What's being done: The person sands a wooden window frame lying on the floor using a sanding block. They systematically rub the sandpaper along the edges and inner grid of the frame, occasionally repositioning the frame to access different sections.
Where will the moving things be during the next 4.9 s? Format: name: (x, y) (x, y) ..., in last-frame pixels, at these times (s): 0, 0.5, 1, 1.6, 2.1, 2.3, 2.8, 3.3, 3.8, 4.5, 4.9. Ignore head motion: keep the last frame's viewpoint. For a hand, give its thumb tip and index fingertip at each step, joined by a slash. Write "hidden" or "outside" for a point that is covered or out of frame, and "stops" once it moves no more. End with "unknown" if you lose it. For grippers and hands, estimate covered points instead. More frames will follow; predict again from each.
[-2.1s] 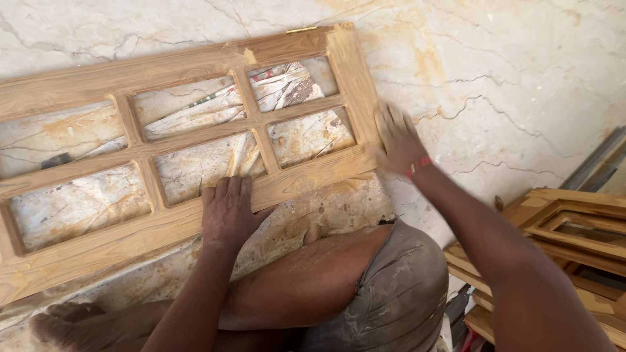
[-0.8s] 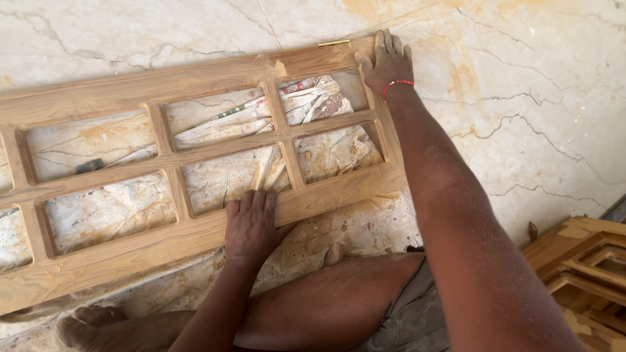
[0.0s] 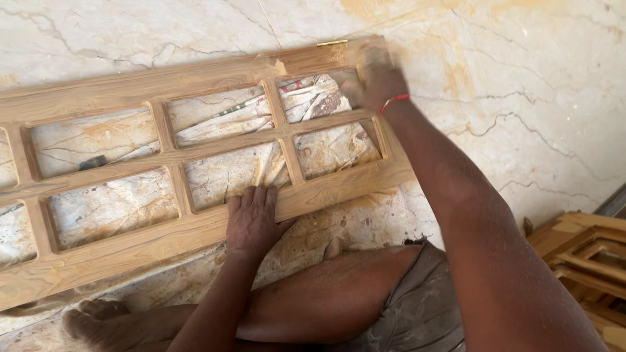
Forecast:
eight-pane wooden window frame: (170, 157) (175, 152) (173, 159) (182, 157) (182, 154) (178, 152) (180, 152) (179, 153) (179, 150) stops
worn red sandpaper block: (372, 61) (349, 73) (307, 74) (370, 72) (309, 60) (303, 60) (286, 77) (296, 86) (340, 67) (305, 72) (235, 79)
left hand: (301, 220)/(271, 185) (300, 219)/(272, 187) (295, 223)/(272, 187) (270, 237)/(253, 185) (270, 232)/(246, 195) (268, 229)/(245, 193) (271, 230)/(246, 194) stops
right hand: (342, 93)/(367, 64) (323, 88)/(336, 70) (291, 87)/(309, 60) (316, 81)/(343, 52) (273, 76)/(306, 49) (277, 82)/(293, 56) (257, 100)/(274, 93) (259, 103)/(289, 75) (288, 89)/(323, 60) (256, 84)/(293, 52) (205, 107)/(224, 73)

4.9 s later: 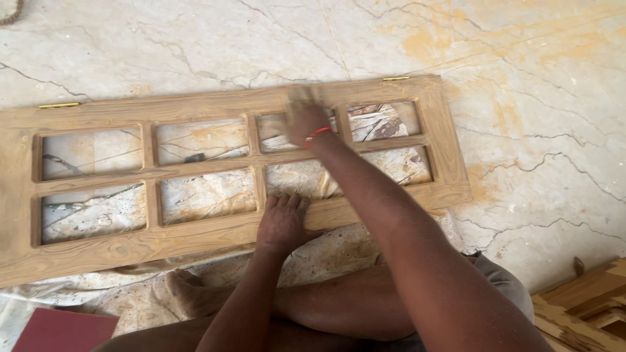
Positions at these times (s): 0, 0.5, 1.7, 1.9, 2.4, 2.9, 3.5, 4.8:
worn red sandpaper block: (302, 104) (426, 102) (397, 95) (353, 92) (405, 91) (402, 85) (353, 88) (379, 98)
right hand: (276, 126)/(293, 99) (410, 108)/(427, 84) (385, 98)/(387, 100) (371, 95)/(370, 95) (399, 84)/(401, 85) (390, 82)/(394, 86) (355, 91)/(358, 92) (361, 100)/(360, 97)

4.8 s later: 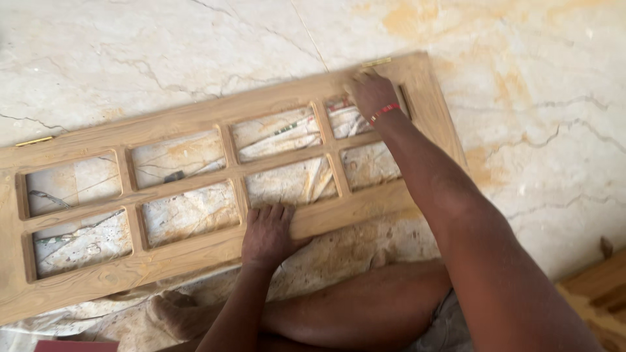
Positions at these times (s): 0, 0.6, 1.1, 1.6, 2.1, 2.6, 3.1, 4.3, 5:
eight-pane wooden window frame: (235, 171) (234, 172) (235, 170) (235, 171) (233, 170) (240, 166) (242, 167) stops
worn red sandpaper block: (360, 84) (338, 89) (339, 89) (385, 72) (386, 70) (320, 81) (308, 94) (278, 79) (315, 94)
right hand: (341, 90)/(340, 86) (335, 90)/(336, 88) (332, 90)/(332, 85) (378, 80)/(375, 74) (382, 75)/(382, 67) (318, 89)/(330, 79) (312, 95)/(311, 91) (287, 87)/(298, 75) (321, 104)/(322, 83)

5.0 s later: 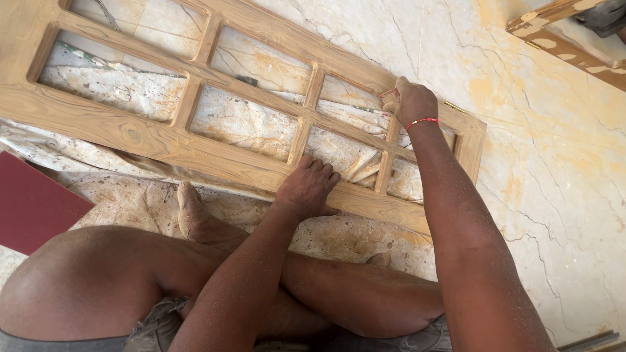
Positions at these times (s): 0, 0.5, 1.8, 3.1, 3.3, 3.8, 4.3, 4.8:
worn red sandpaper block: (390, 99) (349, 82) (339, 72) (339, 64) (366, 73) (395, 83) (404, 87) (414, 108)
right hand: (387, 110)/(403, 96) (359, 91)/(365, 77) (334, 72)/(343, 72) (351, 75)/(353, 72) (368, 79)/(373, 75) (403, 86)/(402, 88) (402, 87)/(405, 93) (406, 113)/(419, 104)

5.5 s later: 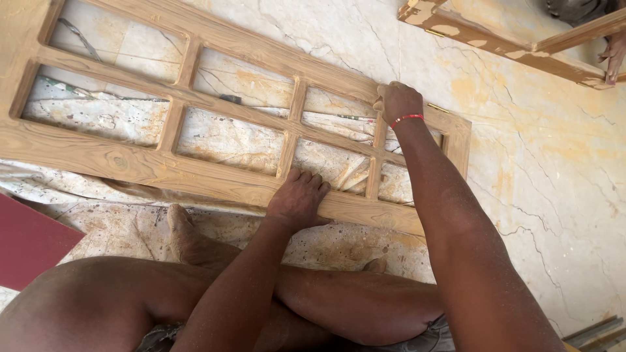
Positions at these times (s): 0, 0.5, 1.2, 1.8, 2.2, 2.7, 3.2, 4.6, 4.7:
eight-pane wooden window frame: (292, 127) (295, 123) (288, 119) (300, 125) (300, 125) (307, 125) (314, 131) (393, 113) (393, 113)
worn red sandpaper block: (381, 104) (381, 133) (433, 163) (478, 161) (411, 172) (403, 158) (394, 165) (497, 149) (494, 153)
left hand: (330, 227)/(323, 184) (331, 223)/(323, 184) (338, 205)/(327, 170) (310, 198)/(301, 173) (185, 131)/(184, 127) (208, 127)/(175, 118) (214, 109)/(181, 120) (281, 102)/(255, 125) (277, 101)/(257, 125)
right hand: (378, 102)/(385, 97) (376, 138)/(384, 130) (440, 166)/(439, 162) (479, 155)/(484, 158) (411, 173)/(409, 172) (402, 160)/(398, 163) (400, 152)/(388, 155) (508, 150)/(496, 148) (505, 155)/(494, 151)

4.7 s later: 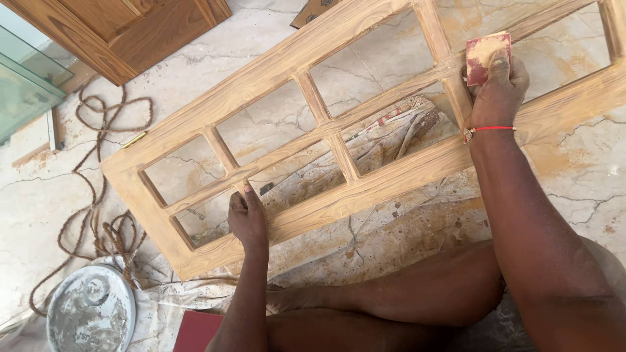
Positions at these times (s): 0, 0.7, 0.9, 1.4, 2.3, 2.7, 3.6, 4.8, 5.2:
eight-pane wooden window frame: (328, 128) (334, 135) (336, 137) (343, 136) (324, 155) (311, 167) (316, 174) (321, 172) (324, 174)
worn red sandpaper block: (488, 59) (495, 73) (498, 71) (510, 72) hidden hidden (390, 129) (448, 99) (418, 122)
left hand: (249, 186)/(252, 207) (246, 186)/(246, 204) (246, 187)/(244, 206) (253, 187)/(250, 203) (269, 192)/(246, 166) (294, 152)/(263, 108) (297, 136)/(261, 129) stops
right hand: (503, 49)/(487, 57) (510, 75)/(490, 69) (510, 76)/(493, 65) (520, 76)/(496, 53) unknown

